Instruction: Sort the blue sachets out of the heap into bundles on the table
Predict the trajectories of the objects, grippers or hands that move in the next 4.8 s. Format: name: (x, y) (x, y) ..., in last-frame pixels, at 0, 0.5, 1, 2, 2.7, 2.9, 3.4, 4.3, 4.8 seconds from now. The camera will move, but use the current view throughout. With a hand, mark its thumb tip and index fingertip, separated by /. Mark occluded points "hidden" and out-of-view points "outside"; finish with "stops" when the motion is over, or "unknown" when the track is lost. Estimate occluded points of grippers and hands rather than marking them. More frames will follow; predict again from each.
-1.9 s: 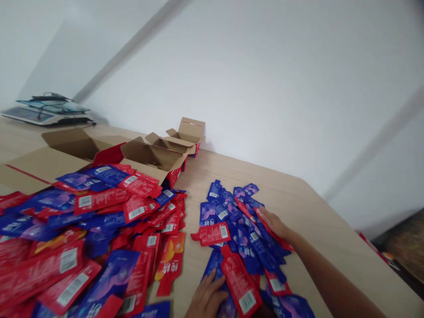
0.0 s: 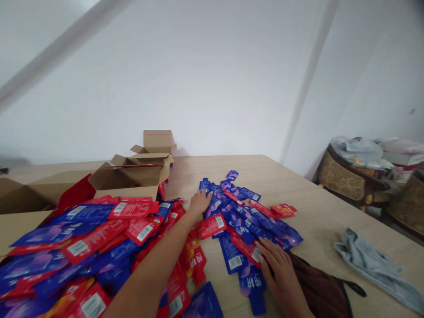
brown cloth with loop: (318, 287) (327, 299) (355, 309) (297, 258) (289, 282) (295, 271) (257, 280) (293, 272) (267, 281)
small pile of mostly blue sachets: (244, 223) (249, 222) (256, 224) (254, 215) stops
red sachet: (211, 227) (211, 227) (211, 227) (250, 242) (238, 262) (242, 260) (247, 266) (257, 279) (252, 297)
left hand: (212, 194)/(206, 192) (231, 203)/(224, 196) (219, 239)/(219, 228) (257, 267)/(237, 242) (243, 305)/(226, 280) (244, 303)/(238, 287) (239, 316)/(239, 307) (255, 311)/outside outside
right hand: (260, 263)/(255, 245) (261, 266)/(255, 248) (280, 263)/(272, 249) (305, 279)/(293, 255) (290, 296)/(287, 280) (300, 274)/(295, 259) (268, 296)/(250, 276) (294, 277)/(281, 251) (272, 299)/(259, 278)

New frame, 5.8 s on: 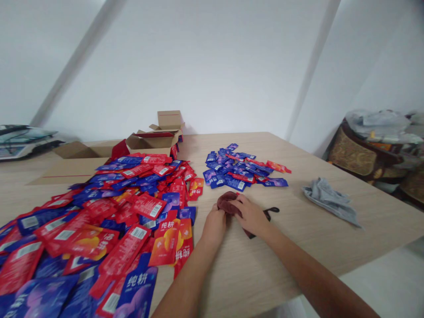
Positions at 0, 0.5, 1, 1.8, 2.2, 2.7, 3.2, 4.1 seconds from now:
brown cloth with loop: (232, 204) (250, 194) (249, 196) (258, 188) (257, 190) (255, 190) (230, 202) (230, 202)
red sachet: (217, 196) (204, 185) hidden hidden hidden hidden hidden hidden
blue sachet: hidden hidden hidden (233, 174) (229, 174) (228, 185) (240, 194) (245, 197)
left hand: (226, 212)/(233, 210) (199, 192)/(202, 194) (221, 184)/(214, 175) (233, 182)/(235, 178) (237, 187)/(232, 177) (222, 203)/(226, 201) (227, 208)/(226, 209) (227, 208)/(223, 213)
right hand: (237, 211)/(230, 202) (251, 200)/(249, 195) (250, 200)/(248, 194) (260, 188)/(258, 181) (258, 188)/(255, 180) (256, 189)/(253, 180) (231, 208)/(228, 201) (234, 207)/(232, 201)

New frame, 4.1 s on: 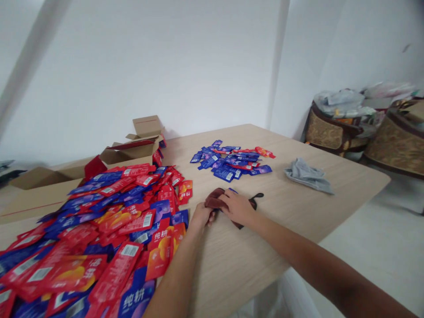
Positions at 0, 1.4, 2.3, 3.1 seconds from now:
brown cloth with loop: (219, 199) (218, 199) (243, 181) (222, 192)
blue sachet: (232, 191) (219, 212) hidden hidden
blue sachet: hidden (223, 175) (225, 173) (216, 204)
left hand: (216, 205)/(214, 211) (216, 207)/(217, 205) (224, 178)/(220, 172) (219, 208)/(219, 196)
right hand: (223, 203)/(220, 198) (222, 206)/(220, 200) (243, 178)/(242, 175) (224, 199)/(220, 192)

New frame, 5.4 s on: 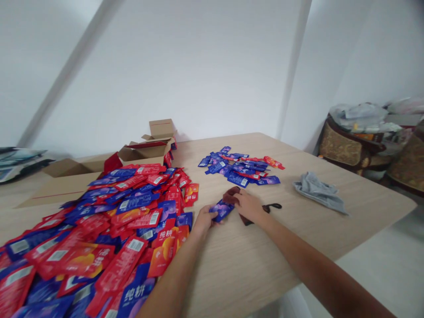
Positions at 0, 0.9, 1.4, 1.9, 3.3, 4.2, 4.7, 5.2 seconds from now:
brown cloth with loop: (234, 197) (248, 188) (240, 193) (223, 204) (220, 207) (237, 198) (241, 196) (255, 186)
blue sachet: (238, 180) (237, 177) (233, 209) (230, 195) (235, 201) (220, 204) (90, 219) (90, 219)
left hand: (220, 212)/(220, 206) (236, 183)/(236, 177) (231, 217)/(224, 203) (224, 215)/(224, 205) (220, 212)/(221, 207) (219, 206)/(218, 206) (208, 171)/(208, 175) (245, 172)/(245, 173)
right hand: (235, 204)/(233, 201) (251, 185)/(247, 182) (241, 194)/(239, 188) (222, 210)/(220, 203) (222, 209)/(221, 206) (234, 199)/(234, 198) (240, 192)/(240, 191) (259, 179)/(256, 177)

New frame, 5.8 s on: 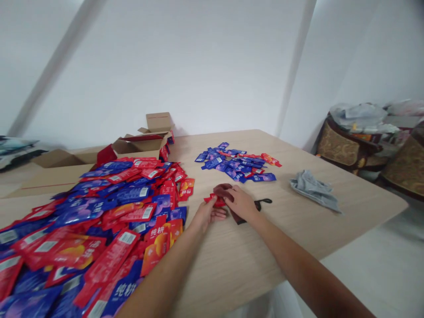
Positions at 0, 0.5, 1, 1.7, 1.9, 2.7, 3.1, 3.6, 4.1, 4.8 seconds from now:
brown cloth with loop: (226, 194) (225, 194) (232, 193) (216, 203) (233, 190) (238, 195) (238, 192) (243, 185) (221, 203) (234, 193)
red sachet: (215, 201) (220, 203) (222, 200) (231, 197) (223, 203) (164, 160) hidden hidden hidden hidden
blue sachet: hidden hidden hidden hidden hidden (231, 173) (231, 173) (232, 170) (228, 181) (219, 200)
left hand: (217, 200)/(222, 206) (219, 201)/(222, 210) (216, 198)/(220, 207) (219, 207)/(221, 205) (218, 207)/(216, 197) (171, 175)/(170, 174) (213, 176)/(212, 178) (234, 172)/(233, 174) unknown
right hand: (226, 198)/(226, 194) (227, 197)/(227, 195) (233, 195)/(233, 193) (219, 207)/(217, 202) (233, 196)/(234, 192) (237, 192)/(238, 188) (239, 188)/(239, 186) (244, 182)/(245, 180) (224, 200)/(222, 194) (232, 195)/(234, 192)

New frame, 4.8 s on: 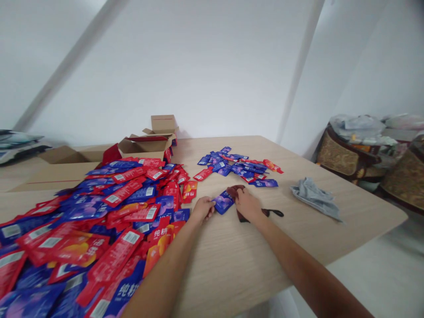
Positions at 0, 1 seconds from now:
brown cloth with loop: (237, 196) (231, 202)
left hand: (217, 202)/(213, 206) (223, 200)/(226, 211)

